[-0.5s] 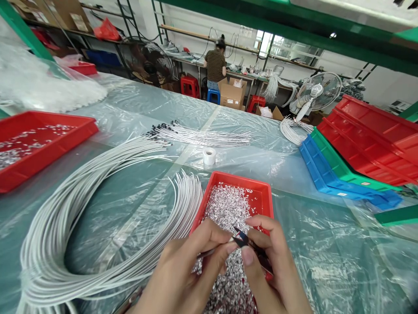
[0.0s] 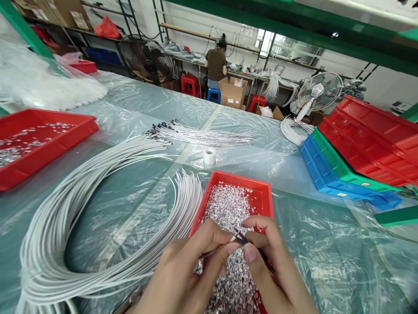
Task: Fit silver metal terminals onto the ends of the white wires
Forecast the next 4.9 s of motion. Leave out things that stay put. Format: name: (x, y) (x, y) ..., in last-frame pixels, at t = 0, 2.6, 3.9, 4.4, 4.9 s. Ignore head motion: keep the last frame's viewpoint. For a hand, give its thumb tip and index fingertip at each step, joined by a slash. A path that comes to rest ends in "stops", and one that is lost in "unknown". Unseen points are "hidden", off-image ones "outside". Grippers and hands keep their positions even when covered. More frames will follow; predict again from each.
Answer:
dark thread snips: (251, 247) (272, 253) (322, 234) (355, 256) (402, 288)
white wire: (210, 252) (155, 270) hidden hidden hidden
left hand: (231, 241)/(230, 257) (233, 256)/(236, 251) unknown
right hand: (245, 247)/(241, 229) (246, 237)/(243, 246) (292, 220)/(297, 231) unknown

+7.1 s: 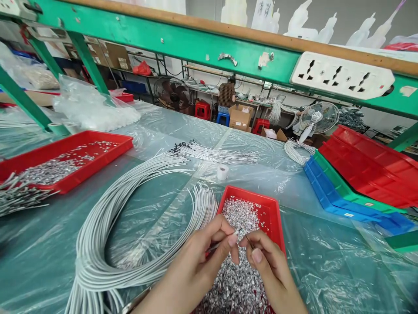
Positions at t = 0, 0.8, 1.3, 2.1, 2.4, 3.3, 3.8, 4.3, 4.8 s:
dark thread snips: (256, 247) (253, 244) (255, 247) (249, 249) (248, 246) (251, 257) (249, 254) (263, 243) (267, 240)
white wire: (214, 247) (221, 248) (223, 251) (241, 243) (242, 241) (242, 237) (230, 232) (244, 241) (246, 243)
left hand: (238, 235)/(234, 249) (241, 242)/(237, 257) (241, 247)/(238, 263) (235, 246)/(238, 259) (234, 246)/(239, 259) (239, 246)/(243, 254) (225, 238)/(229, 243) (226, 249)/(243, 246) (225, 251)/(244, 247)
right hand: (250, 248)/(240, 246) (250, 246)/(242, 245) (251, 248)/(243, 242) (251, 243)/(238, 232) (250, 240)/(235, 234) (248, 235)/(236, 228) (249, 241)/(236, 230) (248, 242)/(242, 240) (250, 240)/(247, 244)

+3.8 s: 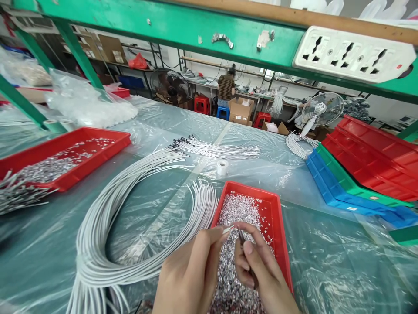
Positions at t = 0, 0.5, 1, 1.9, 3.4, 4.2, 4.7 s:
dark thread snips: (247, 253) (263, 242) (266, 239) (265, 236) (269, 238) (269, 233) (269, 231)
white wire: (227, 231) (242, 240) (244, 242) (247, 243) (244, 240) (244, 236) (245, 234)
left hand: (220, 238)/(225, 243) (222, 248)/(241, 244) (222, 250)/(243, 245) (222, 252)/(245, 248) (227, 248)/(241, 244) (235, 246)/(243, 243) (238, 244)/(243, 240)
right hand: (247, 240)/(234, 227) (245, 242)/(240, 238) (248, 239)/(245, 243) (247, 243)/(252, 246) (246, 244)/(249, 247) (244, 241)/(247, 243) (246, 236)/(244, 240)

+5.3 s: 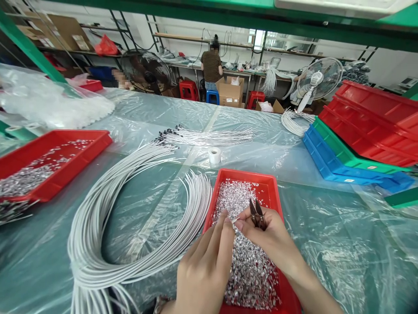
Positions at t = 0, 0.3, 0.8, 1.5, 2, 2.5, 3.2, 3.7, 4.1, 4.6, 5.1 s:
dark thread snips: (257, 216) (257, 214) (256, 217) (255, 216) (253, 212) (256, 214) (257, 212) (253, 209) (254, 209) (253, 211) (254, 213)
white wire: (234, 221) (234, 222) (233, 221) (179, 252) (184, 255) (229, 213) (233, 214) (234, 213) (234, 214) (233, 215) (233, 219)
left hand: (224, 233)/(232, 227) (223, 229)/(231, 228) (223, 230)/(230, 221) (222, 231)/(231, 219) (226, 229)/(233, 216) (218, 218)/(227, 216) (222, 224)/(230, 213) (222, 222)/(231, 213) (224, 219)/(232, 213) (222, 221)/(231, 216) (221, 232)/(231, 220)
right hand: (235, 222)/(239, 229) (232, 227)/(238, 227) (233, 222)/(236, 225) (229, 219)/(237, 224) (229, 217)/(238, 222) (233, 213)/(234, 217) (235, 212)/(238, 221) (234, 208)/(240, 218) (234, 208)/(241, 218) (233, 210)/(241, 220) (234, 217)/(242, 223)

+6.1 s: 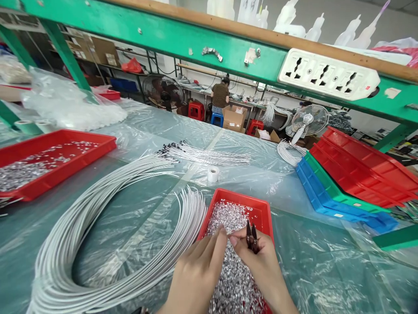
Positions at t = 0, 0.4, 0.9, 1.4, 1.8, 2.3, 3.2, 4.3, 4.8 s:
dark thread snips: (252, 238) (249, 233) (250, 232) (249, 232) (250, 233) (252, 237) (251, 254) (253, 260) (253, 250)
white wire: (229, 235) (229, 233) (230, 234) (231, 236) (231, 237) (229, 244) (226, 273) (228, 284) (223, 274)
left hand: (217, 243)/(227, 234) (217, 242)/(227, 229) (215, 244)/(228, 231) (215, 244)/(233, 234) (220, 247)/(229, 235) (216, 250)/(228, 246) (229, 275)/(224, 287) (232, 282)/(219, 294) (225, 266)/(216, 287)
right hand: (230, 236)/(230, 243) (231, 232)/(233, 239) (231, 233)/(233, 237) (231, 234)/(234, 238) (229, 238)/(234, 240) (229, 244)/(236, 248) (227, 280)/(233, 276) (227, 313)/(233, 285) (229, 257)/(232, 257)

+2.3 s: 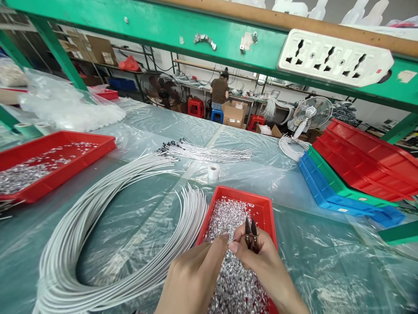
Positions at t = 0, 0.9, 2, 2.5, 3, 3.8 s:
dark thread snips: (251, 236) (251, 255) (253, 261) (253, 250) (256, 250) (237, 259)
white wire: (229, 244) (225, 276) (226, 287) (220, 278) (218, 262) (219, 250)
left hand: (215, 250)/(228, 245) (228, 277)/(222, 290) (230, 286)/(217, 298) (222, 269)/(213, 292) (223, 254)/(216, 279) (223, 244)/(217, 267)
right hand: (228, 244)/(236, 248) (225, 284)/(232, 278) outside/(232, 288) (228, 258)/(231, 258) (236, 247)/(247, 260) (224, 267)/(218, 245)

